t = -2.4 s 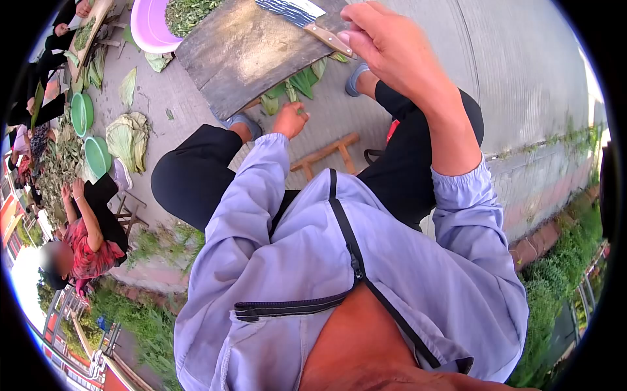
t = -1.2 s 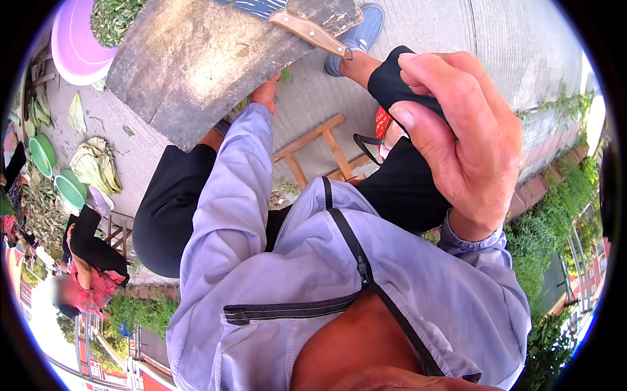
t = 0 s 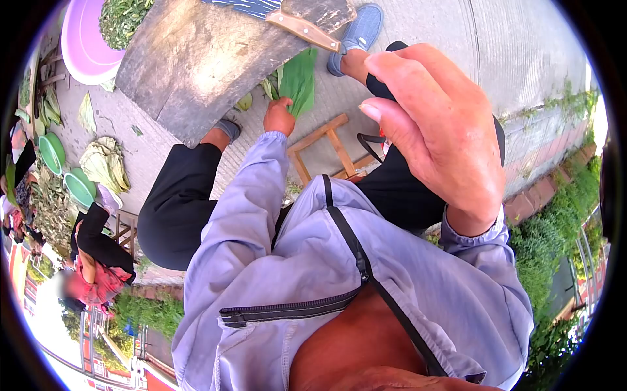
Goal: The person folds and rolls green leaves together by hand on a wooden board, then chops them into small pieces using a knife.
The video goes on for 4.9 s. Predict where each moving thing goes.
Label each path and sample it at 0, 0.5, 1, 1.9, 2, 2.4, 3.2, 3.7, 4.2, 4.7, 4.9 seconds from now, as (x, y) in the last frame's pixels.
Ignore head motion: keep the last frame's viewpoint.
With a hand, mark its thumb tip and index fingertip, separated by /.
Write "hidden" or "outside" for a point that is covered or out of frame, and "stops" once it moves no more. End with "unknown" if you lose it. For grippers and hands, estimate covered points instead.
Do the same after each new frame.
bunch of pale and dark green leaves: (271, 86) (274, 79) (269, 82) (247, 155) (241, 159) (231, 177) (208, 220) (209, 218) (215, 223) (225, 197) (238, 189)
single dark green leaf: (299, 80) (296, 78) (301, 109) (291, 251) (293, 276) (308, 256) (294, 198) (307, 192) (314, 206) (324, 255) (324, 255)
left hand: (284, 115)/(288, 101) (267, 86)/(262, 71) (275, 122)/(275, 101) (254, 194)/(244, 166) (251, 198)/(243, 168) (222, 210)/(214, 188) (189, 245)/(179, 228) (189, 237)/(181, 222) (196, 242)/(182, 221) (247, 242)/(229, 200) (234, 236)/(216, 211)
right hand: (377, 110)/(375, 66) (373, 107)/(369, 66) (357, 109)/(365, 83) (310, 182)/(274, 156) (302, 198)/(265, 178) (286, 174)/(275, 155) (301, 144)/(285, 136) (307, 146)/(293, 140) (298, 180)/(289, 149) (266, 206)/(248, 188) (262, 175)/(249, 167)

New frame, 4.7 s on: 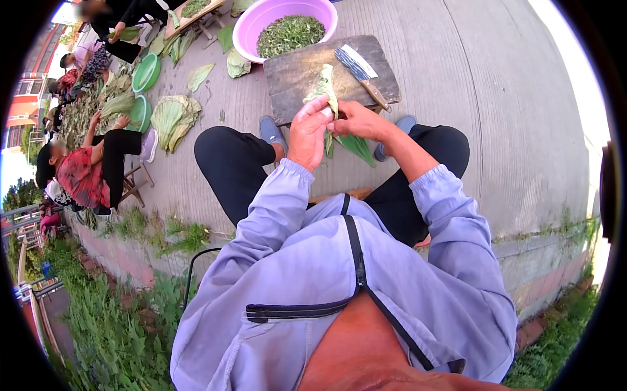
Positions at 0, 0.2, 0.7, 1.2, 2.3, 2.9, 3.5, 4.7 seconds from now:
bunch of pale and dark green leaves: (326, 96) (330, 102) (349, 89) (324, 97) (303, 106) (321, 115) (317, 115) (313, 106)
left hand: (325, 111)/(328, 97) (318, 109)/(319, 96) (303, 127)/(315, 133) (310, 100)/(324, 98) (320, 129)/(311, 108) (328, 130)/(327, 119) (334, 136)/(336, 126) (315, 111)/(317, 102)
right hand: (331, 126)/(324, 119) (338, 113)/(332, 111) (359, 84)/(356, 82) (343, 98)/(338, 95) (341, 104)/(342, 102) (352, 95)/(351, 101) (329, 99)/(333, 104) (330, 106)/(331, 108)

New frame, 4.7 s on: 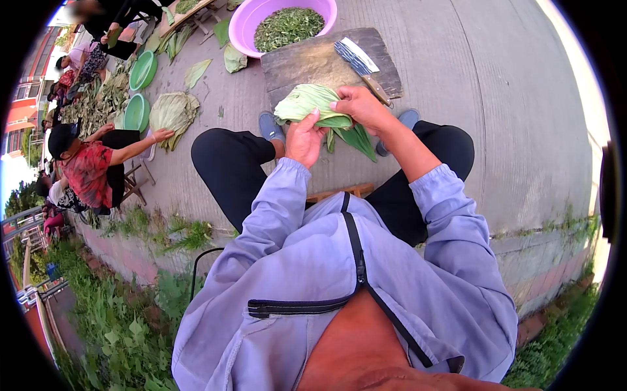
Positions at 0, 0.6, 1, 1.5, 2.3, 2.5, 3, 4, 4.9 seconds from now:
bunch of pale and dark green leaves: (312, 106) (332, 97) (335, 98) (331, 100) (331, 93) (335, 100) (334, 97) (307, 100) (339, 158)
left hand: (313, 111)/(315, 101) (311, 118)/(293, 99) (319, 117)/(317, 101) (307, 100)/(307, 96) (285, 105)/(288, 99) (289, 121)/(294, 112) (327, 110)/(340, 124) (313, 106)/(317, 99) (321, 152)/(325, 146)
right hand: (329, 105)/(331, 107) (341, 93)/(343, 95) (339, 96)/(344, 99) (340, 94)/(345, 100) (348, 88)/(352, 93) (349, 87)/(353, 93) (342, 92)/(347, 94) (333, 118)/(336, 119) (331, 153)/(324, 132)

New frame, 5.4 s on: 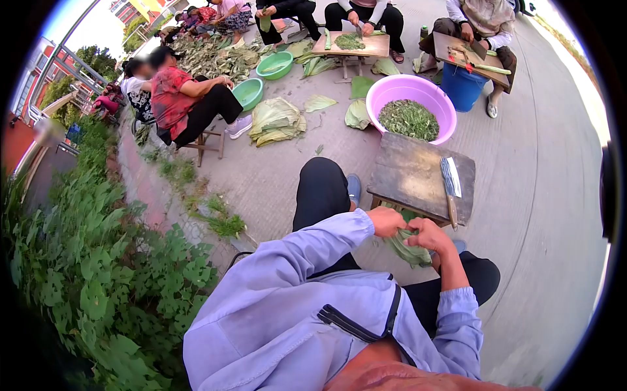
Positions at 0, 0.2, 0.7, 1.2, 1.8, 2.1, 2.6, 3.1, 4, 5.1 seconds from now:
bunch of pale and dark green leaves: (409, 245) (410, 241) (413, 221) (422, 208) (428, 174) (432, 168) (426, 183) stops
left hand: (392, 233)/(399, 230) (395, 226)/(398, 222) (400, 200)/(405, 198) (409, 185)/(413, 183) (410, 171)/(415, 169) (418, 165)/(423, 163) (403, 186)/(406, 186) (407, 196)/(412, 193) (415, 201)/(423, 195) (415, 198)/(420, 194)
right hand: (406, 244)/(408, 232) (407, 239)/(409, 232) (412, 223)/(413, 215) (424, 210)/(424, 204) (437, 182)/(436, 182) (445, 176)/(444, 175) (426, 205)/(424, 202) (427, 204)/(426, 200) (427, 193)/(433, 189) (426, 200)/(424, 197)

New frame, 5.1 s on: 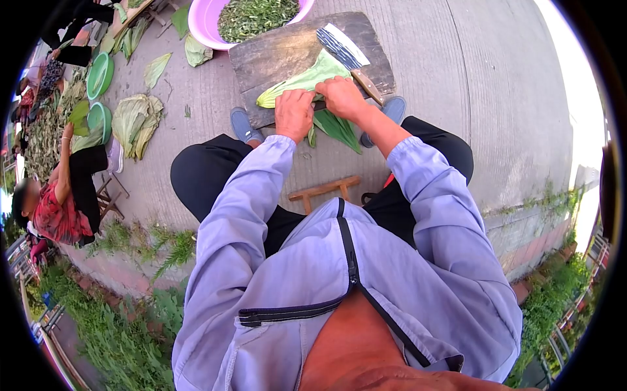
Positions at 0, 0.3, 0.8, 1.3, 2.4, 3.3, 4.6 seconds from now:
bunch of pale and dark green leaves: (309, 80) (310, 82) (309, 82) (313, 81) (314, 86) (317, 91) (316, 84)
left hand: (312, 105)/(314, 96) (308, 99)/(308, 96) (308, 94)/(307, 92) (307, 91)/(307, 89) (309, 102)/(310, 94) (310, 96)/(309, 91) (316, 97)/(312, 94)
right hand: (327, 96)/(322, 94) (327, 95)/(322, 90) (326, 89)/(321, 87) (324, 98)/(318, 96) (323, 93)/(322, 90) (348, 79)/(344, 79) (334, 98)/(332, 95)

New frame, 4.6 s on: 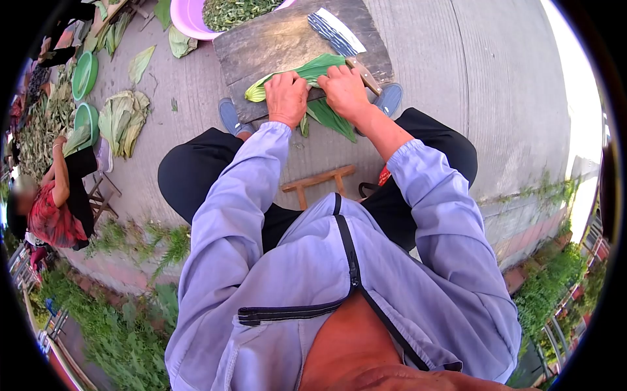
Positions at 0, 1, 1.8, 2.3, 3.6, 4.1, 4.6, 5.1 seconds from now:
bunch of pale and dark green leaves: (308, 74) (310, 72) (297, 77) (295, 79) stops
left hand: (308, 88)/(304, 85) (306, 78)/(300, 76) (277, 92)/(283, 86) (269, 89)/(272, 85) (271, 92)/(276, 86) (270, 92)/(275, 89) (285, 92)/(285, 84) (283, 86)/(278, 86)
right hand: (328, 88)/(325, 86) (324, 75)/(323, 72) (316, 87)/(317, 84) (318, 83)/(317, 81) stops

